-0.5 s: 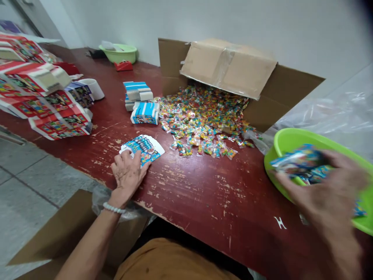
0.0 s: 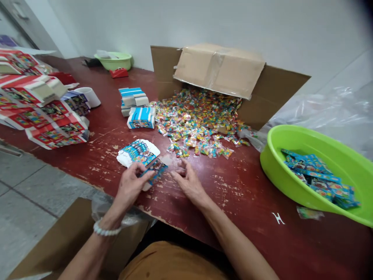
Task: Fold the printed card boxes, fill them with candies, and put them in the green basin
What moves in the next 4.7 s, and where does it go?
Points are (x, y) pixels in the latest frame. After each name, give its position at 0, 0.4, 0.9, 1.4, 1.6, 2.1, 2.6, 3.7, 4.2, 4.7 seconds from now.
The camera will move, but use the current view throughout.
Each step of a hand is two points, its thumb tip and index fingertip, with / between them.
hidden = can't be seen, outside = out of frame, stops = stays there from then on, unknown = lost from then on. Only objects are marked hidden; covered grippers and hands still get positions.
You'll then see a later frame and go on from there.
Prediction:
blue printed card box: (156, 177) (169, 206) (176, 191) (180, 201) (179, 205) (176, 202) (173, 201) (160, 218) (159, 211) (165, 206)
right hand: (173, 172)/(178, 160) (171, 191)/(168, 174) (180, 183)/(183, 179) (182, 183)/(184, 184) (181, 186)/(184, 182) (179, 185)/(177, 185) (179, 190)/(176, 193) (174, 187)/(177, 182) (165, 196)/(168, 196) (176, 185)/(175, 183)

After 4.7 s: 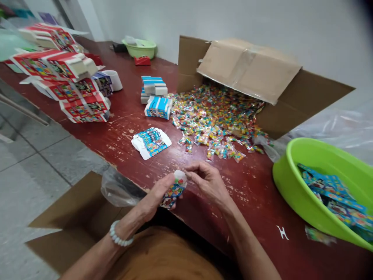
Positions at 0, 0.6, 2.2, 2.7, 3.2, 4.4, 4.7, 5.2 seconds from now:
blue printed card box: (156, 145) (156, 145) (165, 156) (177, 186) (181, 179) (182, 192) (181, 191) (181, 172)
left hand: (178, 177)/(184, 182) (176, 167)/(189, 180) (165, 160)/(155, 160) (190, 200)/(188, 196) (191, 184)/(186, 177) (185, 174)/(190, 170) (184, 175)/(188, 168) (184, 168)/(176, 163)
right hand: (186, 175)/(184, 173) (183, 179)/(180, 181) (190, 167)/(197, 156) (175, 184)/(183, 158) (188, 173)/(189, 167) (187, 176)/(188, 176) (188, 176)/(190, 179) (210, 154)/(213, 150)

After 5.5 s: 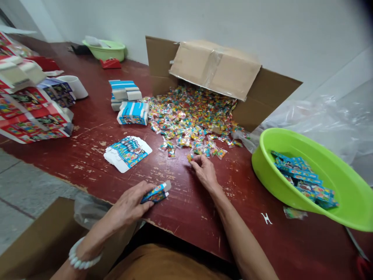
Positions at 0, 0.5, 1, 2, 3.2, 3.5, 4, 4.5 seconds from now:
blue printed card box: (156, 193) (167, 194) (164, 200) (164, 203) (273, 174) (309, 164) stops
blue printed card box: (135, 155) (135, 155) (135, 155) (135, 155) (135, 155) (135, 155) (155, 180) (159, 205)
left hand: (156, 202)/(157, 189) (168, 209)/(172, 191) (163, 185)/(170, 194) (159, 179)/(175, 182) (135, 162)/(122, 156) (136, 160)/(123, 156) (154, 183)/(149, 183) (172, 216)/(173, 213)
right hand: (191, 163)/(192, 163) (177, 190)/(170, 182) (168, 189)/(172, 178) (165, 196)/(169, 192) (233, 170)/(269, 148) (169, 187)/(173, 166) (164, 171)/(168, 163) (162, 196)/(167, 168)

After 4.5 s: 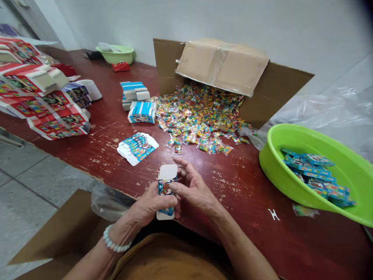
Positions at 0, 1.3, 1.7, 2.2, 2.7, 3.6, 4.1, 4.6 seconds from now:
blue printed card box: (167, 193) (174, 189) (174, 191) (176, 190) (174, 187) (177, 190) (175, 186) (174, 185)
left hand: (179, 202)/(180, 201) (176, 175)/(176, 170) (173, 170)/(182, 191) (177, 172)/(183, 187) (175, 169)/(181, 183) (175, 174)/(185, 182) (172, 168)/(181, 179) (172, 169)/(179, 173)
right hand: (170, 185)/(174, 160) (181, 175)/(185, 176) (180, 174)/(179, 175) (182, 171)/(184, 176) (182, 172)/(177, 171) (179, 175)/(183, 177) (181, 175)/(189, 169) (180, 176)/(182, 172)

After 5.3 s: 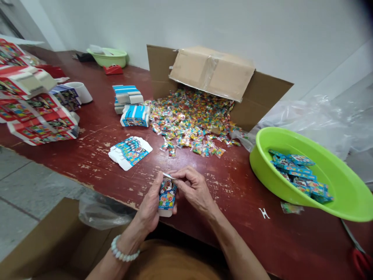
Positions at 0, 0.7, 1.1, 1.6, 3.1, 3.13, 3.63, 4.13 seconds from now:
blue printed card box: (167, 194) (166, 191) (163, 193) (163, 182) (169, 193) (169, 194) (166, 198) (164, 195)
left hand: (165, 172)/(175, 179) (162, 172)/(173, 190) (162, 170)/(171, 188) (171, 178)/(162, 171) (175, 189)/(176, 183) (174, 185)/(176, 183) (168, 177)/(173, 180) (163, 171)/(177, 175)
right hand: (173, 181)/(172, 178) (171, 176)/(170, 176) (168, 181)/(167, 183) (212, 152)/(212, 144) (179, 176)/(175, 175) (182, 173)/(177, 171) (174, 187)/(170, 187) (165, 185)/(168, 185)

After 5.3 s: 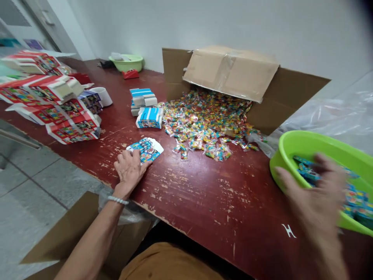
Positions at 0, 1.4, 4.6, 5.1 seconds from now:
blue printed card box: (149, 153) (180, 186) hidden hidden
left hand: (152, 158)/(143, 156) (185, 192)/(175, 178) unknown
right hand: (273, 175)/(312, 155) (184, 178)/(184, 177) unknown

